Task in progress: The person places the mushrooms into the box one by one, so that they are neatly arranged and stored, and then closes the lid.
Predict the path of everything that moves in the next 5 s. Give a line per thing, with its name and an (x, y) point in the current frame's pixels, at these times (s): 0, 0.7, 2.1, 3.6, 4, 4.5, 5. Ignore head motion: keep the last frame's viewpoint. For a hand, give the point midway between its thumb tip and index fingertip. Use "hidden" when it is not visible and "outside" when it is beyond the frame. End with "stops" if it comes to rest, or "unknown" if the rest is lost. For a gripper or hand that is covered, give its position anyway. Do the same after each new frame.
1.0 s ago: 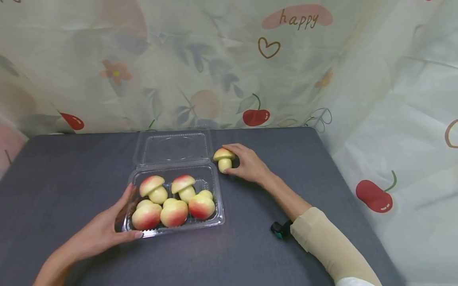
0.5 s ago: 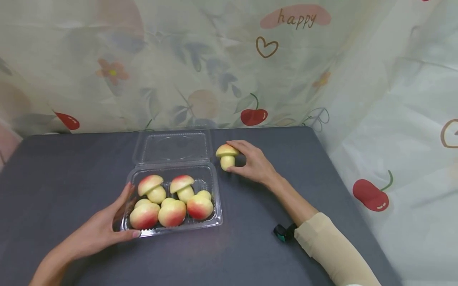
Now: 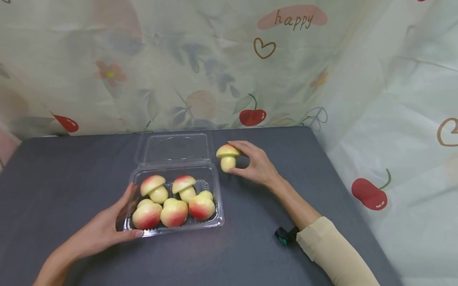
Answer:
yellow and red toy mushroom: (228, 157) (220, 161) (203, 175) (203, 178) stops
right hand: (227, 157) (220, 161) (204, 175) (203, 178) (205, 176) (208, 168) (210, 160)

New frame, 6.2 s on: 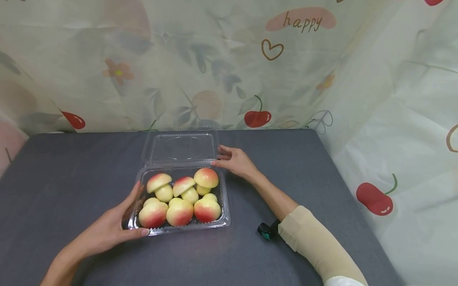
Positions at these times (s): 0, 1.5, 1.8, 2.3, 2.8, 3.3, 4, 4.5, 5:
clear plastic box's hinged lid: (182, 147) (178, 133) (179, 133) (179, 137) (179, 142) (175, 154) (180, 177) (180, 178) (182, 193)
right hand: (216, 154) (219, 151) (220, 152) (224, 152) (228, 155) (230, 160) (228, 169) (227, 172) (227, 177)

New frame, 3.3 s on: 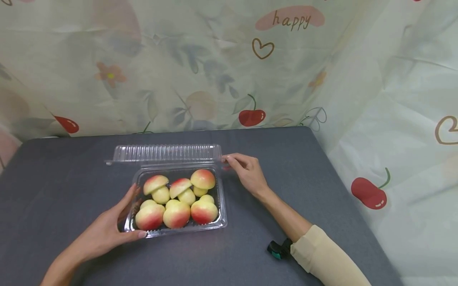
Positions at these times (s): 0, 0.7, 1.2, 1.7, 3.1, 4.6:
clear plastic box's hinged lid: (168, 155) (174, 177) (174, 178) (177, 193) stops
left hand: (147, 204) (144, 203) (140, 202) (139, 209) (140, 212) (136, 209)
right hand: (224, 159) (222, 168) (222, 171) (222, 177) (223, 199) (222, 199)

